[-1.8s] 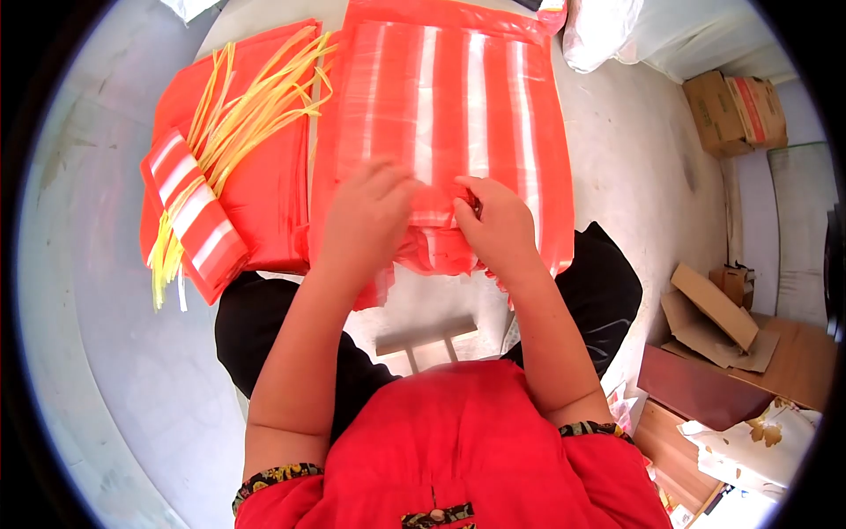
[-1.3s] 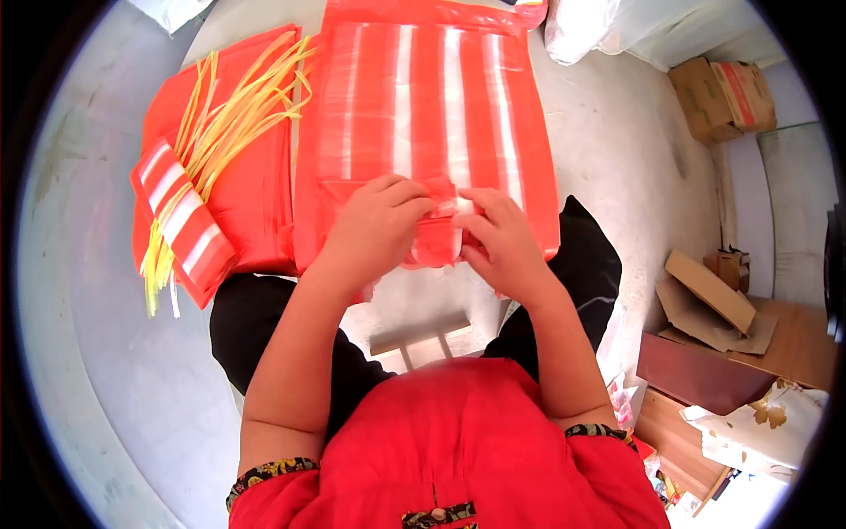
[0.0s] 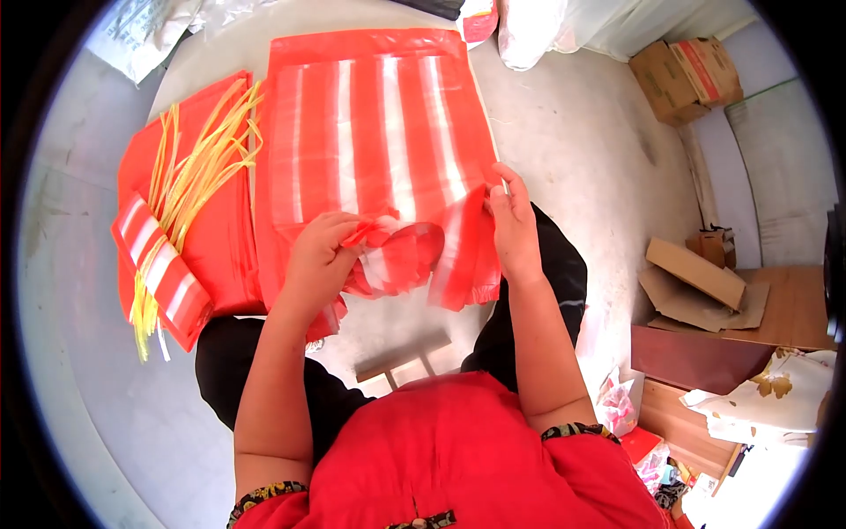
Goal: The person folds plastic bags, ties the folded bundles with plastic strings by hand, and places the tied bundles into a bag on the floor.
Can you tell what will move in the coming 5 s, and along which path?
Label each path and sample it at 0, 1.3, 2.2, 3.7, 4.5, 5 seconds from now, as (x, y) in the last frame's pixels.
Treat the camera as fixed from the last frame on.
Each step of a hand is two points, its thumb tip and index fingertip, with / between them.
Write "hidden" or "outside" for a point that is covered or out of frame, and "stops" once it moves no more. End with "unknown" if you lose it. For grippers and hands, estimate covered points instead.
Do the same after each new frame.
bundle of red and white striped plastic bags: (374, 161) (354, 150) (358, 153) (356, 147) (353, 180) (351, 179)
left hand: (360, 242)/(370, 225) (363, 265)/(367, 252) (372, 259)/(375, 246) (352, 238)/(356, 212) (301, 247)/(294, 225) (294, 241)/(287, 236)
right hand: (494, 188)/(495, 168) (407, 207)/(391, 201) (387, 221)/(386, 198) (403, 226)/(384, 208) (400, 207)/(419, 211) (429, 213)/(421, 191)

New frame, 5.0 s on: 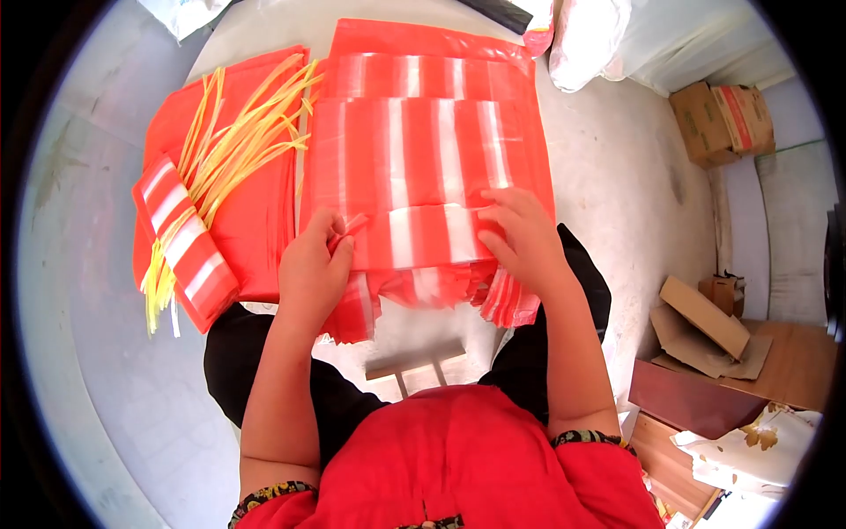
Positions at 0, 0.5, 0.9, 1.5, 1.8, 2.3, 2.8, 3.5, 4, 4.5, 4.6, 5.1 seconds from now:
bundle of red and white striped plastic bags: (416, 185) (422, 187) (424, 188) (436, 211) (441, 229) (437, 232) (436, 228) (434, 228) (434, 235) (428, 197) (428, 197) (438, 190)
left hand: (346, 240)/(338, 233) (355, 268)/(345, 238) (331, 270)/(344, 236) (331, 277)/(341, 265) (331, 252)/(330, 252) (332, 222)/(330, 226) (333, 218)/(323, 226) (367, 279)/(384, 225) (337, 260)/(346, 217) (390, 230)/(408, 177) (392, 226)/(411, 178) (361, 223)/(371, 191)
right hand: (488, 234)/(485, 211) (520, 247)/(500, 222) (527, 244)/(511, 223) (534, 269)/(528, 256) (544, 236)/(546, 232) (538, 222)/(537, 200) (533, 215)/(524, 201) (495, 267)/(477, 217) (520, 245)/(515, 218) (437, 231)/(423, 181) (437, 224)/(422, 180) (532, 197)/(517, 171)

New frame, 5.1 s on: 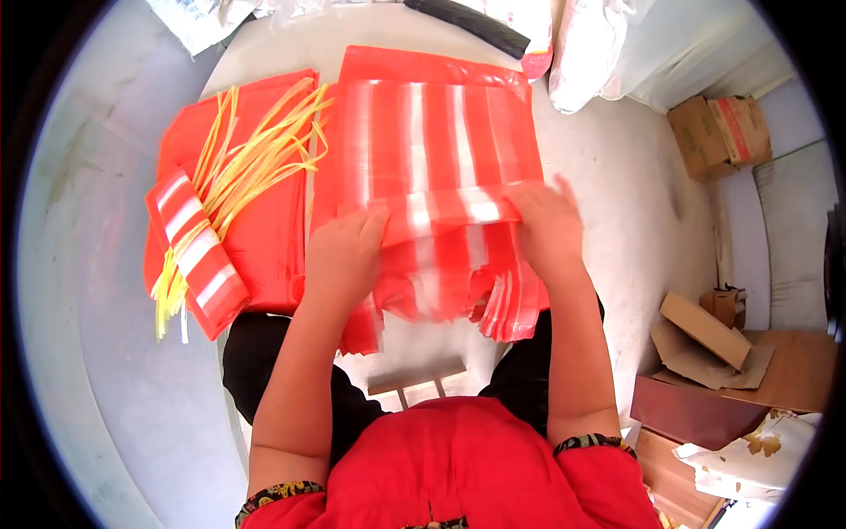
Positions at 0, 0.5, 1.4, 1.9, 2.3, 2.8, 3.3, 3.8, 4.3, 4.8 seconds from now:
bundle of red and white striped plastic bags: (439, 212) (402, 219) (400, 215) (411, 219) (408, 219) (410, 216) (410, 220) (418, 214) (513, 183) (369, 216)
yellow plastic string: hidden hidden hidden hidden hidden hidden hidden (289, 166) (355, 221) (439, 234)
left hand: (367, 241)/(377, 211) (386, 280)/(364, 233) (394, 291)/(383, 241) (396, 293)/(385, 241) (397, 292)/(383, 240) (408, 289)/(391, 236) (319, 230)/(319, 204) (314, 181)/(318, 162) (450, 250)/(477, 233) (340, 227)/(326, 194)
right hand: (527, 217)/(512, 193) (422, 238)/(431, 197) (363, 231)/(361, 186) (384, 172)/(391, 135) (411, 157)/(434, 127) (395, 226)/(435, 166) (398, 221)/(435, 172) (410, 218)/(447, 169) (503, 196)/(555, 141) (359, 232)/(405, 168)

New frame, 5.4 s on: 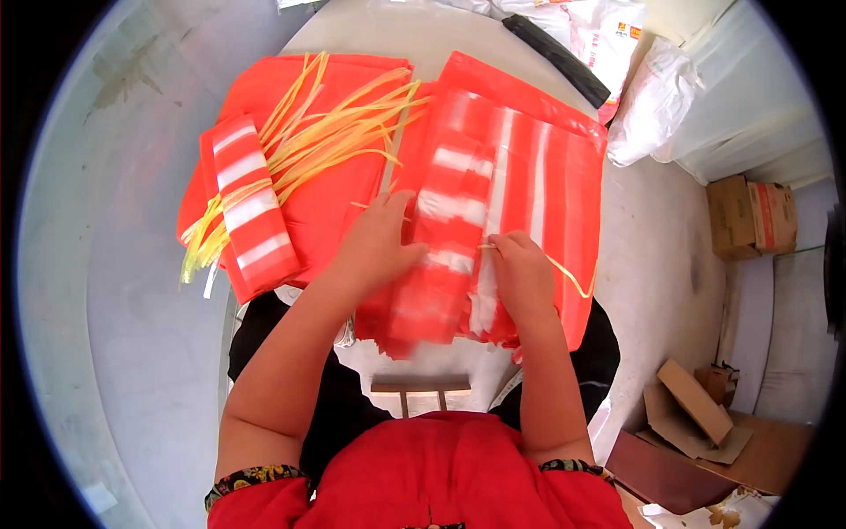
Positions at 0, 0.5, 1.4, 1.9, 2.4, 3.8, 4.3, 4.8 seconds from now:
yellow plastic string: (486, 246) (485, 245) (405, 206) (436, 211) (439, 221) (441, 228) (428, 226) (439, 208)
left hand: (420, 243)/(409, 196) (419, 250)/(395, 216) (384, 214)/(381, 204) (422, 223)/(420, 217) (425, 222)/(423, 220) (423, 226)/(385, 228) (410, 219)/(385, 227) (411, 181)/(427, 181)
right hand: (497, 250)/(495, 242) (536, 261)/(543, 265) (412, 232)/(409, 216) (428, 215)/(423, 211) (451, 225)/(446, 210) (472, 225)/(466, 226) (440, 217)/(443, 234) (433, 222)/(436, 222)

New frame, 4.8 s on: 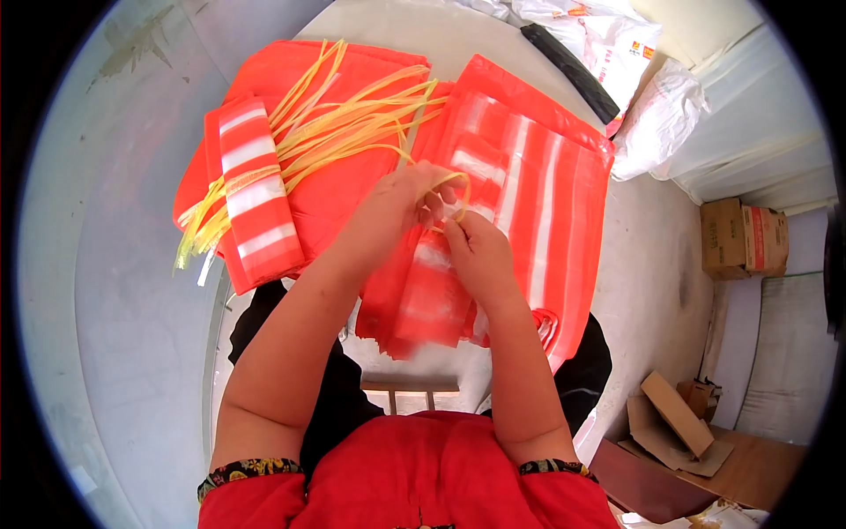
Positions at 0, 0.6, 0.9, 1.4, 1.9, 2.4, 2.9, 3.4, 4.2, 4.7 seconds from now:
bundle of red and white striped plastic bags: (453, 235) (453, 235) (453, 235) (453, 235) (453, 235) (453, 235) (421, 257) (493, 245) (557, 284) (555, 272)
yellow plastic string: (457, 212) (464, 224) (461, 224) (458, 229) (456, 229) (458, 231) (435, 223) (490, 239) (546, 271) (553, 266)
left hand: (436, 181)/(451, 183) (448, 226)/(441, 222) (451, 222)/(443, 225) (445, 229)/(440, 231) (445, 225)/(440, 227) (429, 207)/(422, 205) (419, 210)/(433, 222) (478, 246)/(483, 242) (528, 308)/(521, 295) (510, 305)/(510, 298)
right hand: (448, 224)/(449, 224) (456, 229)/(453, 226) (455, 237)/(456, 225) (460, 231)/(457, 218) (458, 237)/(468, 216) (480, 255)/(487, 242) (519, 253)/(506, 199) (514, 250)/(552, 218) (541, 274)/(552, 242) (562, 221)/(570, 202)

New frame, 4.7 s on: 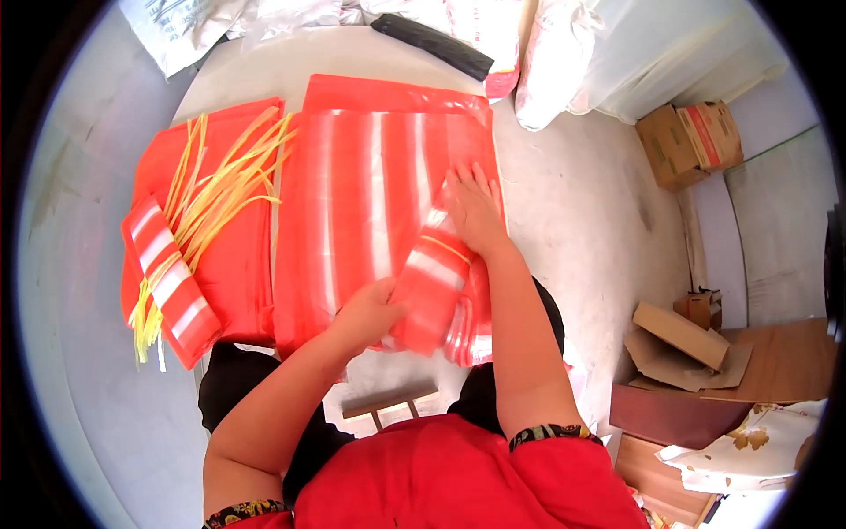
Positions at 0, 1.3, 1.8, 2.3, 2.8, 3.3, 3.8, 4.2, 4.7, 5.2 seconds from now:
bundle of red and white striped plastic bags: (446, 254) (582, 399) (549, 408) (555, 406) (551, 405) (552, 412) (552, 412) (552, 412) hidden hidden
yellow plastic string: (446, 247) (579, 394) (544, 406) (539, 406) (534, 407) (539, 409) hidden hidden hidden hidden
left hand: (408, 303)/(412, 296) (337, 412)/(341, 348) (226, 369)/(246, 314) (224, 362)/(243, 313) (225, 356)/(247, 313) (216, 366)/(240, 315) (157, 396)/(177, 348) (148, 424)/(160, 373) (141, 425)/(156, 371) (138, 427)/(155, 372)
right hand: (442, 199)/(448, 175) (579, 418)/(587, 393) (543, 425)/(550, 411) (535, 405)/(549, 392) (531, 405)/(545, 394) (534, 409)/(551, 396) (616, 320)/(633, 306) (556, 316)/(560, 305) stops

